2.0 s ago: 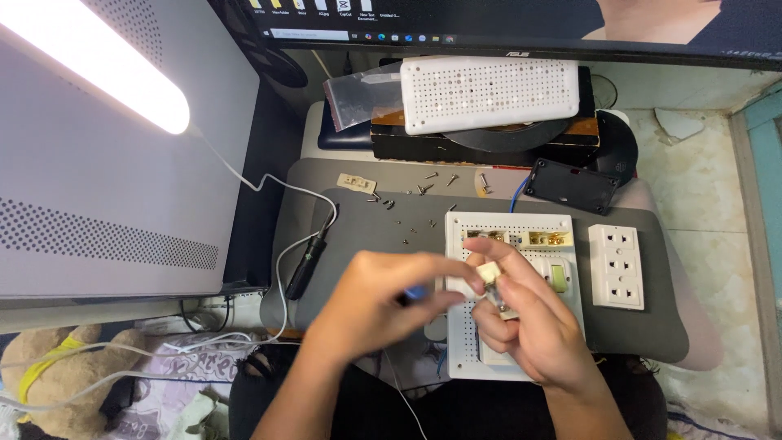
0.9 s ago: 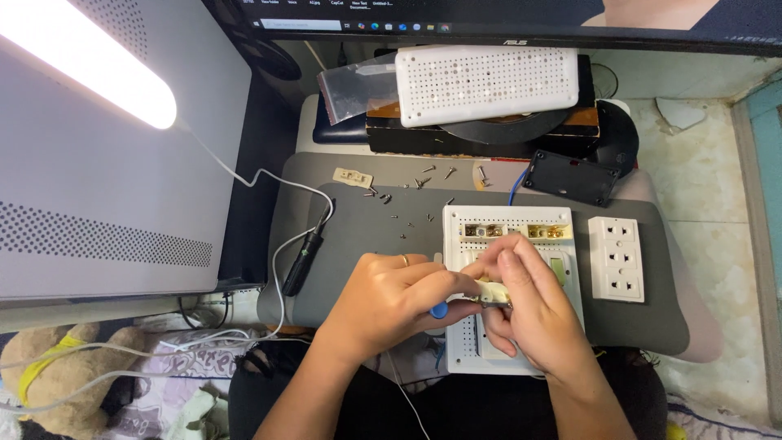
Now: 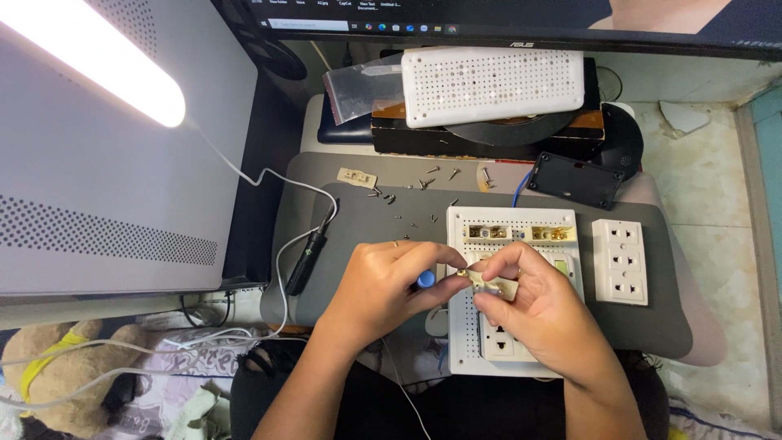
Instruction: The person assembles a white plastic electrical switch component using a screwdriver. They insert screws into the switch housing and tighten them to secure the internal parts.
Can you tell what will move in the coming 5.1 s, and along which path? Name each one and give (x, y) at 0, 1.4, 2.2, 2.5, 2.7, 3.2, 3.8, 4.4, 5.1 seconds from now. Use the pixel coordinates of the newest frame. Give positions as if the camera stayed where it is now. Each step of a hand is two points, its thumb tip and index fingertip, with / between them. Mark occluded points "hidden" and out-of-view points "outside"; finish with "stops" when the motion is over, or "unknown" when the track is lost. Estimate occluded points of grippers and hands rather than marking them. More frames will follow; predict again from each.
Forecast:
dark screwdriver with blue cap: (424, 280) (427, 300) (432, 310) (388, 280) (325, 218) (354, 204) (365, 213) stops
small metal contact clip: (466, 274) (473, 295) (477, 298) (478, 290) (481, 282) (484, 277) (477, 276) stops
left hand: (466, 279)/(453, 266) (479, 307)/(466, 291) (482, 310)/(472, 291) (423, 270)/(417, 267) (346, 196)/(341, 197) (373, 201)/(355, 184) (372, 197)/(358, 182) (365, 191)/(352, 182) (363, 186)/(351, 181)
right hand: (477, 298)/(488, 279) (481, 299)/(485, 300) (485, 299)/(496, 298) (487, 290)/(502, 293) (494, 281)/(504, 282) (496, 275)/(509, 281) (488, 274)/(501, 280) stops

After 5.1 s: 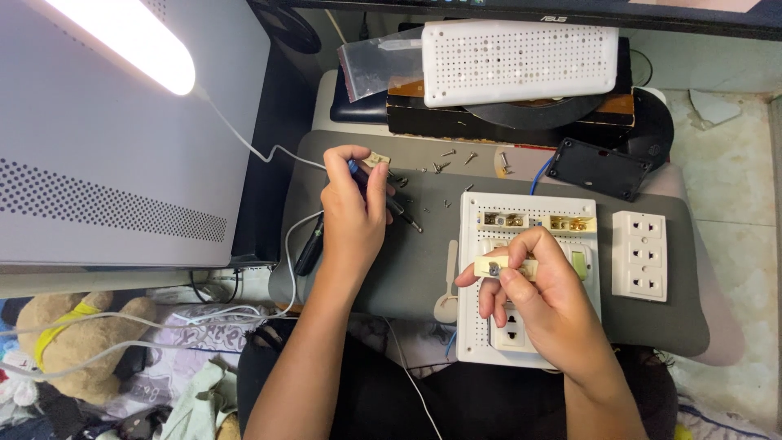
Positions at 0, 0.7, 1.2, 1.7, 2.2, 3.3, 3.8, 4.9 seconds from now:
cream plastic fuse cover: (502, 266) (498, 268) (489, 270) (493, 269) (492, 281) (546, 256) (552, 255) (571, 264)
dark screwdriver with blue cap: (384, 197) (390, 249) (438, 283) (446, 284) (420, 270) (449, 268) (450, 276) (488, 294)
small metal contact clip: (494, 269) (488, 268) (478, 271) (481, 269) (481, 283) (533, 250) (539, 251) (554, 259)
small metal screw: (422, 231) (455, 250) (477, 273) (479, 270) (479, 280) (527, 254) (531, 254) (553, 263)
left hand: (380, 167)/(368, 161) (382, 231)/(361, 223) (424, 294)/(409, 284) (444, 305)/(427, 292) (449, 275)/(426, 246) (456, 286)/(429, 269) (462, 300)/(418, 275) (476, 321)/(480, 304)
right hand: (506, 265)/(518, 273) (501, 263)/(508, 273) (489, 272)/(497, 277) (493, 277)/(500, 274) (489, 278)/(494, 283) (537, 260)/(549, 266) (547, 263)/(559, 269) (561, 271)/(574, 255)

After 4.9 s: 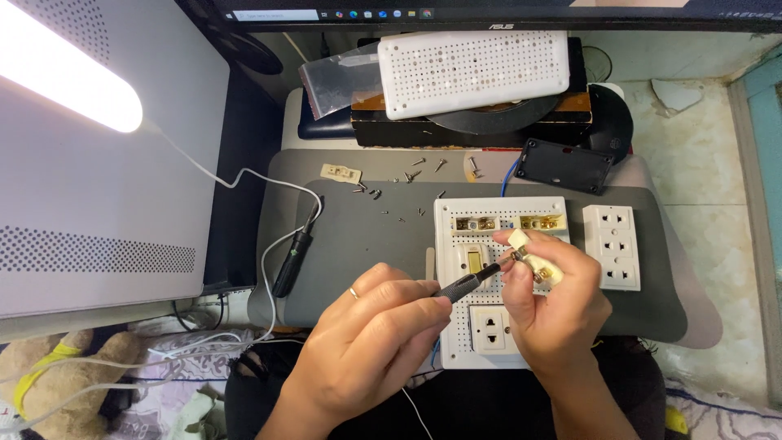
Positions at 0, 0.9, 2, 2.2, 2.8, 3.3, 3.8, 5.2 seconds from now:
cream plastic fuse cover: (534, 257) (529, 253) (524, 253) (522, 253) (518, 254) (515, 254) (515, 254) (505, 256)
dark screwdriver with blue cap: (450, 292) (443, 290) (428, 287) (433, 299) (435, 302) (439, 299) (457, 292) (454, 291)
left hand: (440, 319)/(442, 303) (428, 314)/(429, 302) (421, 299)/(408, 282) (439, 312)/(421, 289) (439, 313)/(426, 293) (439, 310)/(431, 292) (442, 310)/(441, 293) (446, 309)/(434, 299)
right hand: (525, 264)/(537, 247) (530, 268)/(529, 256) (521, 269)/(522, 258) (517, 273)/(520, 257) (508, 274)/(513, 263) (503, 273)/(506, 261) (507, 274)/(508, 260) (501, 271)/(498, 260)

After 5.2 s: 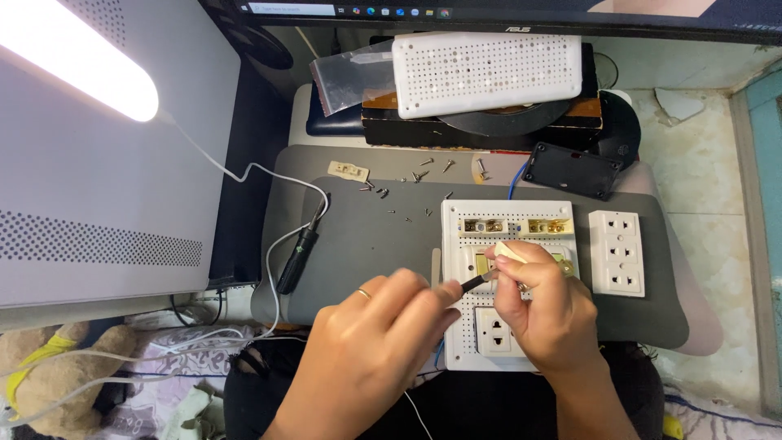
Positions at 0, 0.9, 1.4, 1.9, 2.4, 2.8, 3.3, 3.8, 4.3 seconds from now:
cream plastic fuse cover: (511, 255) (514, 257) (513, 258) (518, 257) (523, 253) (520, 244) (516, 254) (492, 283) (494, 284)
dark screwdriver with blue cap: (462, 287) (439, 293) (437, 292) (426, 293) (430, 296) (448, 286) (468, 274) (414, 267) (420, 272)
left hand: (453, 305)/(442, 295) (443, 307)/(435, 286) (439, 303)/(436, 286) (440, 294)/(452, 287) (454, 294)/(470, 284) (431, 292)/(472, 273) (446, 292)/(458, 268) (459, 288)/(458, 267) (463, 283)/(418, 307)
right hand: (506, 270)/(504, 259) (492, 275)/(496, 256) (491, 272)/(495, 258) (494, 270)/(500, 256) (502, 264)/(508, 254) (504, 257)/(504, 247) (493, 262)/(500, 260) (473, 299)/(494, 274) (487, 299)/(497, 275)

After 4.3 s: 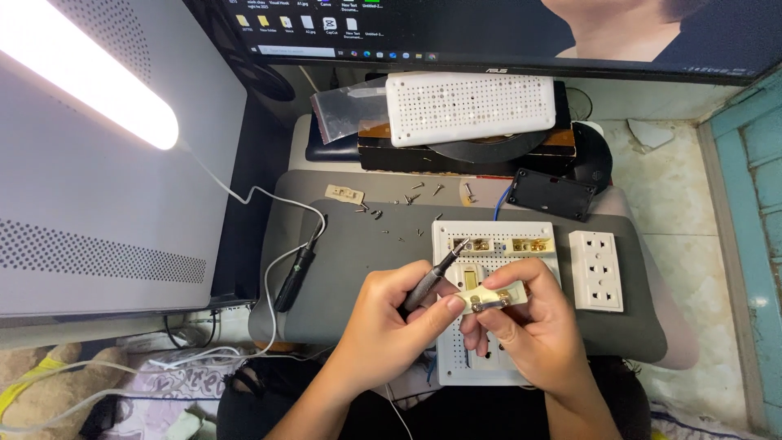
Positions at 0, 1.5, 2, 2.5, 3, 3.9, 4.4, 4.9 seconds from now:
cream plastic fuse cover: (491, 298) (494, 266) (479, 242) (478, 244) (477, 243) (526, 261) (493, 253) (487, 241)
dark screwdriver with blue cap: (424, 286) (350, 286) stops
left hand: (464, 296)/(423, 319) (468, 295)/(463, 252) (461, 248)/(466, 234) (460, 252)/(460, 237) (460, 249)/(458, 242) (499, 282)/(509, 247) (475, 260)/(475, 247) (464, 249)/(466, 244)
right hand: (484, 313)/(493, 291) (499, 270)/(496, 272) (513, 244)/(508, 226) (489, 249)/(483, 242) (489, 250)/(486, 248) (513, 259)/(511, 221) (527, 261)/(501, 232) (490, 247)/(489, 239)

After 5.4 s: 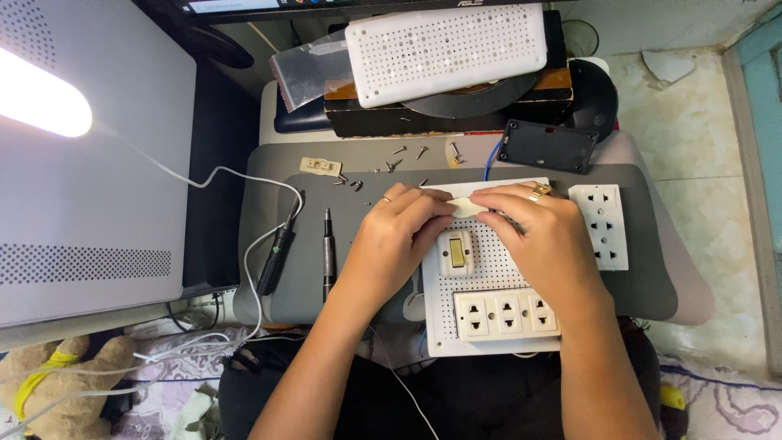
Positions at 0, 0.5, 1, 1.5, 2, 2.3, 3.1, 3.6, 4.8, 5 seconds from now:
cream plastic fuse cover: (463, 208) (459, 205) (459, 206) (446, 205) stops
cream plastic fuse cover: (320, 166) (320, 166) (320, 166) (328, 167) (342, 147) (500, 225) (509, 216) (492, 230) (468, 242) (469, 243)
left hand: (446, 212)/(447, 214) (444, 215)/(442, 219) (442, 213)/(437, 221) (311, 187)/(324, 162) (344, 159)/(339, 145) (475, 254)/(479, 230) (361, 183)/(356, 170) (361, 180)/(369, 172) (440, 241)/(441, 227) (444, 247)/(438, 232)
right hand: (480, 208)/(475, 205) (475, 212)/(471, 211) (477, 213)/(475, 216) (479, 218)/(472, 200) (463, 240)/(455, 210) (489, 227)/(453, 199) (512, 206)/(477, 172) (496, 221)/(476, 197) (484, 235)/(462, 204) (484, 235)/(464, 205)

